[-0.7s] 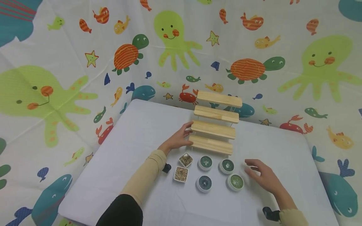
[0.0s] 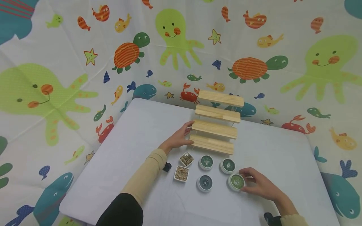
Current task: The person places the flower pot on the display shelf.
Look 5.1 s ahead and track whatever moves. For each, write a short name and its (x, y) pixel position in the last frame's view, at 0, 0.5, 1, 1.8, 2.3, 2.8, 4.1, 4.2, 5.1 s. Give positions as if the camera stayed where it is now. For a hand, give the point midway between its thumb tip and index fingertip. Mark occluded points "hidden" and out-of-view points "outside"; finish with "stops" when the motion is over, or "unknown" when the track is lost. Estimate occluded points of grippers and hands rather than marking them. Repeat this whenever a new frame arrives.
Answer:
round white pot with light green succulent: (236, 182) (237, 182) (237, 182) (248, 170) (247, 155) (247, 147) (243, 125) (242, 123) (232, 109)
right hand: (237, 181) (235, 183) (236, 183) (245, 172) (245, 156) (246, 148) (242, 125) (241, 124) (230, 110)

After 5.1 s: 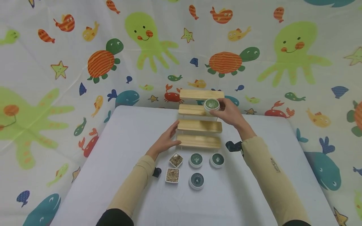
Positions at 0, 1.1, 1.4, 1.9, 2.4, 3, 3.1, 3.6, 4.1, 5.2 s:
round white pot with light green succulent: (212, 105) (207, 99) (206, 99) (206, 98) (204, 96) (201, 94) (200, 94) (199, 93) stops
right hand: (209, 107) (203, 101) (203, 100) (203, 99) (200, 97) (198, 94) (198, 94) (196, 93) stops

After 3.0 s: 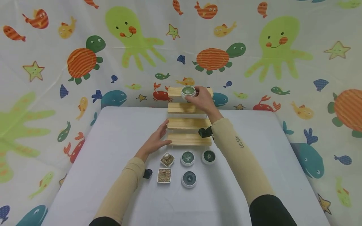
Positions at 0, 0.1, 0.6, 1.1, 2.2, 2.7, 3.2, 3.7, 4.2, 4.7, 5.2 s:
right hand: (186, 92) (186, 92) (184, 91) (182, 90) (182, 89) (182, 89) (185, 90) (190, 93) (193, 99) (196, 109) (198, 118)

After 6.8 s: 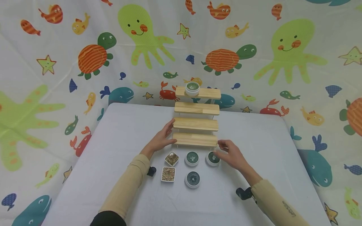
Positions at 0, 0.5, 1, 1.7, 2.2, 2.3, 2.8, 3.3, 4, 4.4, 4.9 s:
round white pot with dark green succulent: (213, 158) (213, 158) (213, 158) (214, 158) (213, 158) (213, 158) (212, 158) (212, 157) (213, 150) (213, 146) (214, 137)
right hand: (213, 147) (213, 152) (212, 156) (212, 160) (212, 161) (212, 161) (211, 161) (210, 159) (212, 152) (211, 148) (212, 139)

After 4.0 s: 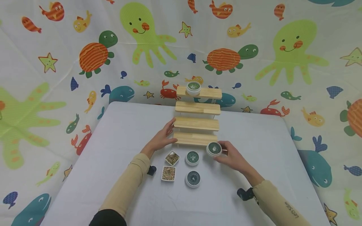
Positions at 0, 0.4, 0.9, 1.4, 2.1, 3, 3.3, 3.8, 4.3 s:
round white pot with dark green succulent: (214, 149) (214, 146) (215, 137) (215, 131) (218, 121) (218, 113) (217, 109) (218, 105) (217, 101)
right hand: (212, 151) (212, 148) (212, 139) (213, 133) (216, 122) (215, 114) (215, 111) (215, 106) (215, 102)

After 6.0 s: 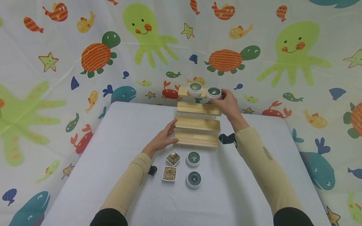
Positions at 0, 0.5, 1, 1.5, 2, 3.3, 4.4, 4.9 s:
right hand: (212, 95) (211, 94) (210, 93) (210, 92) (210, 92) (213, 110) (206, 138) (202, 148)

